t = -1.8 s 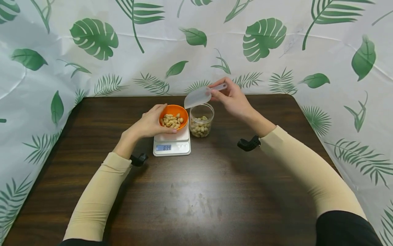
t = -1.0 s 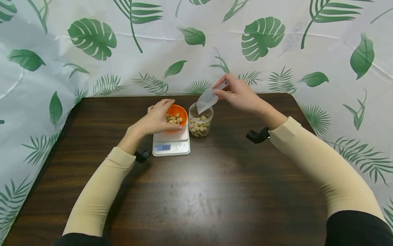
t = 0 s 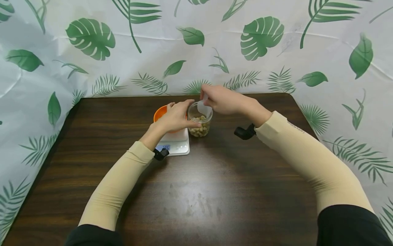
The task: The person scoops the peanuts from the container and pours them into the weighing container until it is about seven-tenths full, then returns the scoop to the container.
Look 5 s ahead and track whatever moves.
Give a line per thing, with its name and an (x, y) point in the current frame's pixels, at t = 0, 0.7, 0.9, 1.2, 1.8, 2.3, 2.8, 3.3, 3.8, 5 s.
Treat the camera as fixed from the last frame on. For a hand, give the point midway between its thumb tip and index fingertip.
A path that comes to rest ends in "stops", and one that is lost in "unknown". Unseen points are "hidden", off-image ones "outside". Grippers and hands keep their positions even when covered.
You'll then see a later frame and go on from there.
translucent plastic scoop: (204, 109) (203, 112) (203, 112) (201, 115) (198, 116) (198, 114) (197, 113) (198, 113) (196, 114) (204, 108)
right hand: (209, 101) (206, 108) (207, 107) (204, 109) (203, 110) (204, 106) (204, 106) (203, 106) (201, 109) (217, 102)

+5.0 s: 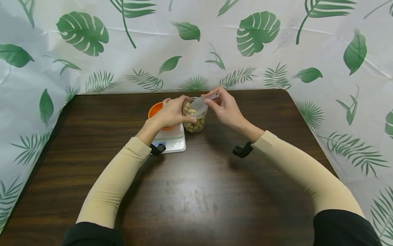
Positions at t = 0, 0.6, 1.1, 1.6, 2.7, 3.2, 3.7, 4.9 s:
translucent plastic scoop: (200, 105) (200, 106) (198, 106) (197, 107) (200, 103) (203, 102) (205, 101) (188, 100)
scoopful of peanuts: (191, 111) (191, 111) (191, 112) (191, 112) (191, 109) (192, 107) (193, 104) (176, 105)
left hand: (200, 110) (200, 110) (200, 110) (200, 110) (200, 110) (200, 111) (200, 110) (168, 116)
right hand: (213, 99) (211, 100) (209, 101) (205, 103) (216, 97) (221, 97) (226, 96) (206, 94)

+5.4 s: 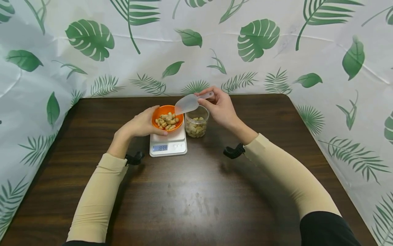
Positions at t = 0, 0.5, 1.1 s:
translucent plastic scoop: (190, 103) (206, 98) (207, 108)
right hand: (206, 98) (223, 92) (222, 101)

